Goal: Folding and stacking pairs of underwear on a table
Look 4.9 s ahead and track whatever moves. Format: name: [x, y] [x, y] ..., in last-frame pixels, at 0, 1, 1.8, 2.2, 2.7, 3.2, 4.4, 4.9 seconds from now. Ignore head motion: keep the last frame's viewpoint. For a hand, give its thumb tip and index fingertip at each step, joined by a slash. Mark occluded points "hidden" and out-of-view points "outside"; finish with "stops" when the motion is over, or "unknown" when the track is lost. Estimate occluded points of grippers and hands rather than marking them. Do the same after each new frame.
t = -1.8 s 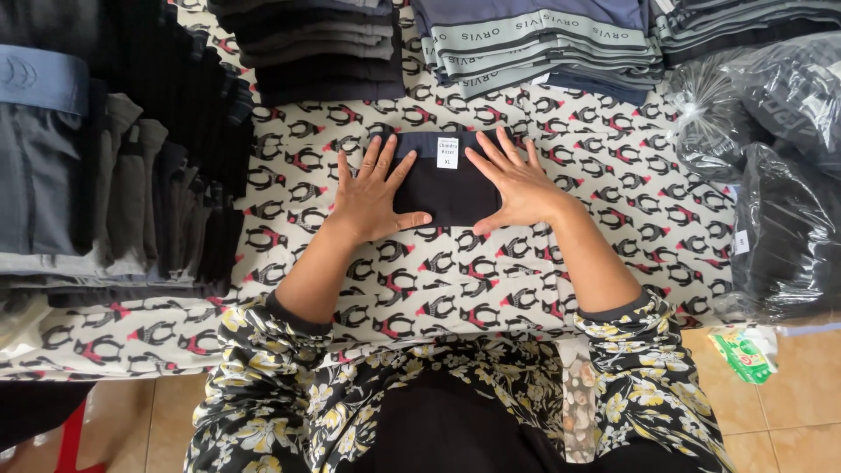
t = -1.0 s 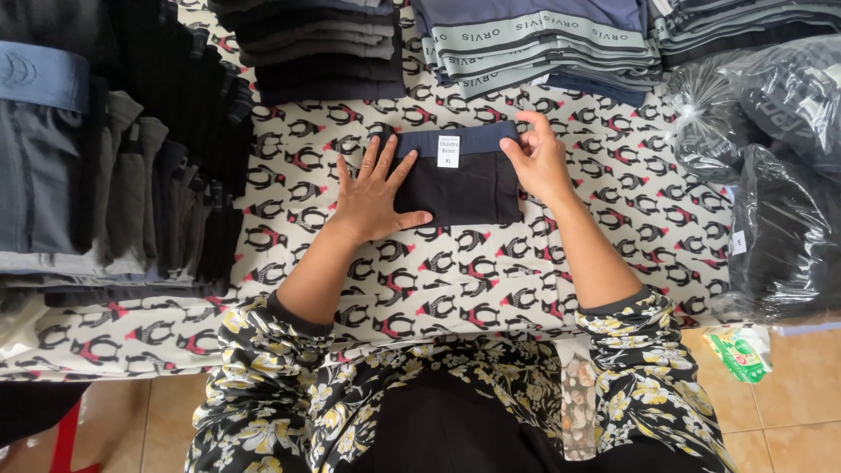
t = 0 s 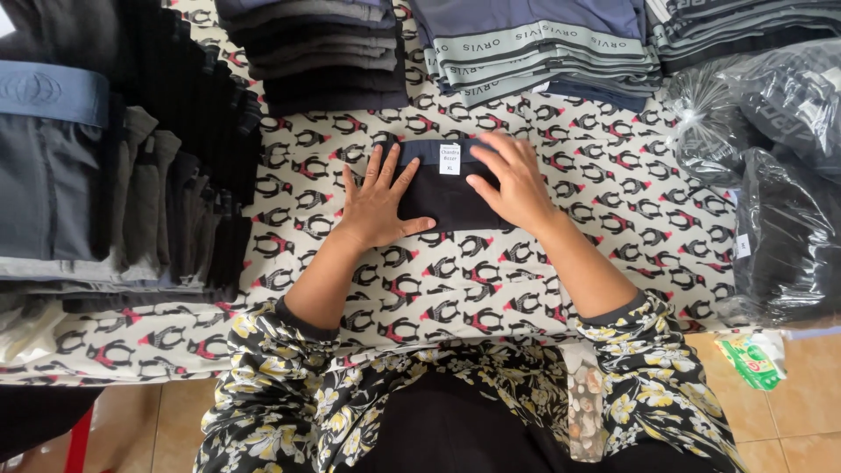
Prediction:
left hand: [437, 226]/[417, 161] [437, 228]/[416, 162] [447, 214]/[441, 178] [446, 213]/[442, 175] [447, 214]/[442, 176] [447, 214]/[441, 176] [399, 188]/[391, 152] [406, 240]/[392, 165]
right hand: [467, 179]/[471, 150] [463, 187]/[454, 165] [472, 175]/[462, 164] [493, 160]/[487, 142] [508, 154]/[515, 150] [460, 193]/[469, 151] [462, 204]/[473, 154] [467, 247]/[470, 163]

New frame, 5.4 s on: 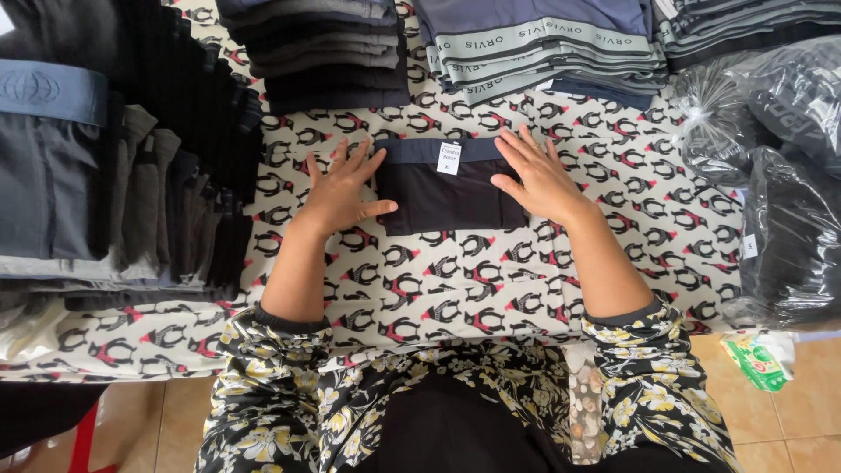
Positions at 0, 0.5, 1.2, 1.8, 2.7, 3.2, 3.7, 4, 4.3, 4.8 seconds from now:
black boxer briefs with blue waistband: [449, 188] [449, 188] [450, 187] [450, 187] [451, 186] [451, 185] [450, 186] [448, 183] [448, 180] [436, 169]
left hand: [401, 209]/[383, 152] [387, 162]/[371, 156] [391, 163]/[374, 157] [392, 162]/[377, 142] [390, 175]/[396, 175] [382, 181]/[400, 167] [378, 180]/[404, 182] [379, 179]/[399, 163] [379, 180]/[397, 160] [366, 170]/[385, 146]
right hand: [490, 180]/[494, 143] [511, 149]/[523, 138] [504, 154]/[517, 148] [507, 152]/[522, 135] [509, 159]/[520, 136] [512, 162]/[513, 150] [517, 170]/[514, 160] [512, 188]/[503, 164] [509, 183]/[497, 150] [504, 181]/[494, 142]

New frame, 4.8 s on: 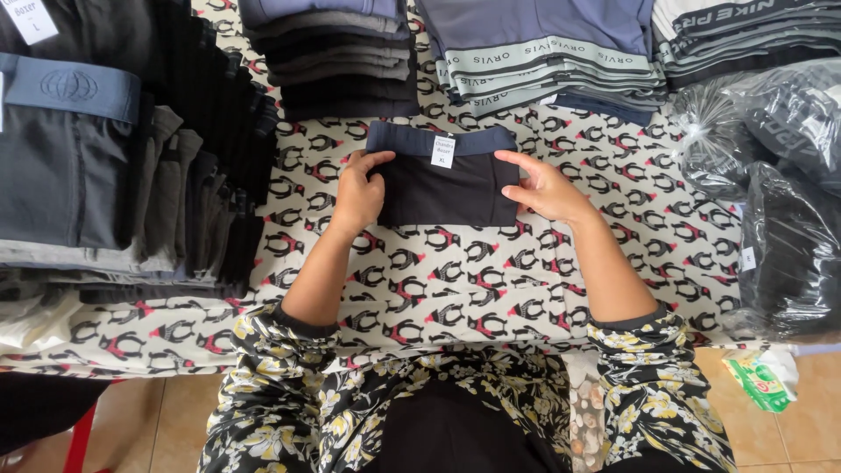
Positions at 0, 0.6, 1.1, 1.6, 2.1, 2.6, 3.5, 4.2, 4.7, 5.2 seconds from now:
black boxer briefs with blue waistband: [443, 179] [380, 150] [32, 136] outside stops
purple Orvis boxer briefs: [543, 17] [543, 17] [543, 17] [543, 17] [543, 17] [543, 17] [542, 11] [511, 97] [504, 93] [497, 98]
left hand: [375, 178]/[394, 156] [299, 159]/[306, 129] outside outside [15, 79]/outside outside [430, 200]/[420, 179] [419, 193]/[426, 180] [406, 178]/[411, 172] [389, 166]/[388, 164]
right hand: [508, 192]/[499, 155] [466, 164]/[459, 111] [207, 174]/[164, 81] [120, 192]/[69, 114] [122, 190]/[83, 118] [248, 144]/[233, 100] [471, 72]/[471, 61] [438, 186]/[438, 186] [540, 159]/[535, 151] [559, 167]/[555, 162]

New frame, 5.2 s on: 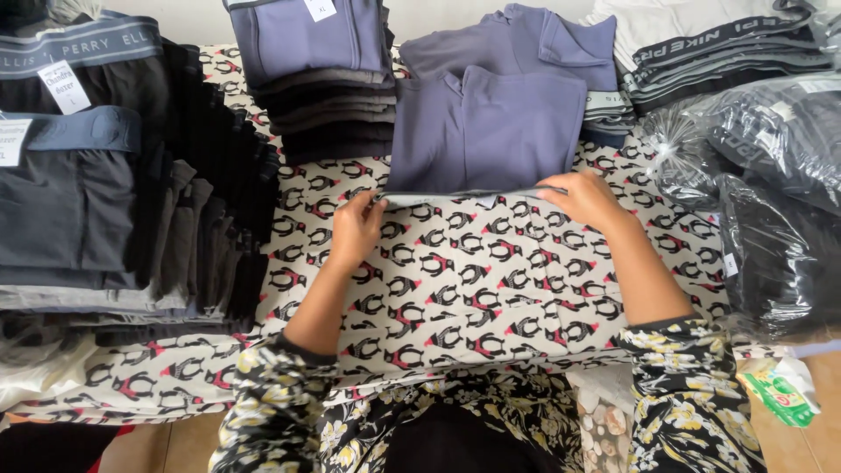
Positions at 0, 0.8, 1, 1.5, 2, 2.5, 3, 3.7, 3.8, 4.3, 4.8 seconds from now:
purple Orvis boxer briefs: [480, 134] [467, 234] [467, 238] [466, 241] [463, 242] stops
left hand: [385, 202]/[383, 200] [381, 333]/[378, 323] [350, 250]/[350, 243] [405, 218]/[394, 218] [379, 213]/[366, 193] [338, 223]/[336, 200] [457, 309]/[464, 270] [458, 328]/[473, 282] [464, 329]/[478, 281] [461, 311]/[478, 286] [468, 324]/[490, 292]
right hand: [544, 193]/[540, 188] [573, 301]/[555, 293] [548, 272]/[543, 271] [463, 211]/[471, 180] [460, 213]/[470, 182] [463, 213]/[469, 181] [471, 205]/[476, 176] [535, 174]/[545, 155] [508, 179]/[513, 158] [453, 186]/[463, 160] [486, 265]/[476, 233]

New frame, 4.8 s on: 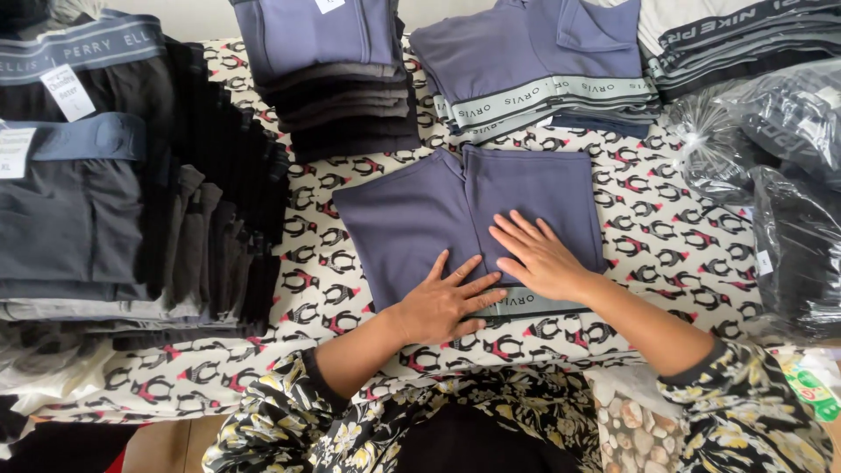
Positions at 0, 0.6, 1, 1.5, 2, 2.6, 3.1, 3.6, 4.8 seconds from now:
left hand: [482, 324]/[505, 291] [475, 329]/[507, 301] [478, 331]/[509, 300] [479, 335]/[510, 302] [456, 276]/[463, 241] [445, 258]/[416, 213] unknown
right hand: [500, 263]/[489, 229] [548, 233]/[555, 201] [561, 212]/[569, 186] [510, 229]/[513, 196] [467, 227]/[458, 200] [420, 204]/[420, 172] [501, 302]/[478, 234] [557, 297]/[542, 220] [590, 178]/[594, 178]

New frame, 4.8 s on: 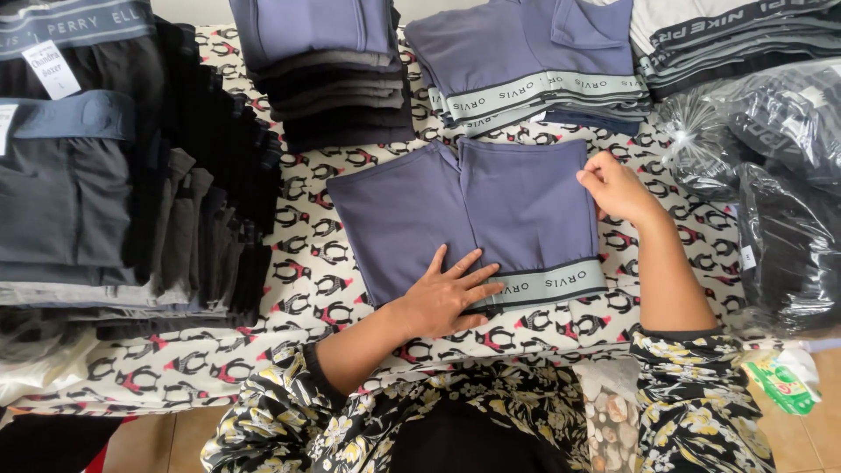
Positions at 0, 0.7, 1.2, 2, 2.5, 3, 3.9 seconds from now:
purple Orvis boxer briefs: [469, 226] [448, 228] stops
left hand: [485, 321]/[503, 286] [483, 324]/[493, 290] [483, 325]/[495, 290] [485, 303]/[501, 277] [490, 309]/[499, 295] [492, 311]/[488, 294] [469, 257]/[471, 251]
right hand: [584, 175]/[588, 175] [472, 207]/[454, 191] [474, 249]/[499, 250] [510, 180]/[509, 177] [508, 190]/[512, 160] [484, 267]/[473, 236] [449, 239]/[452, 195]

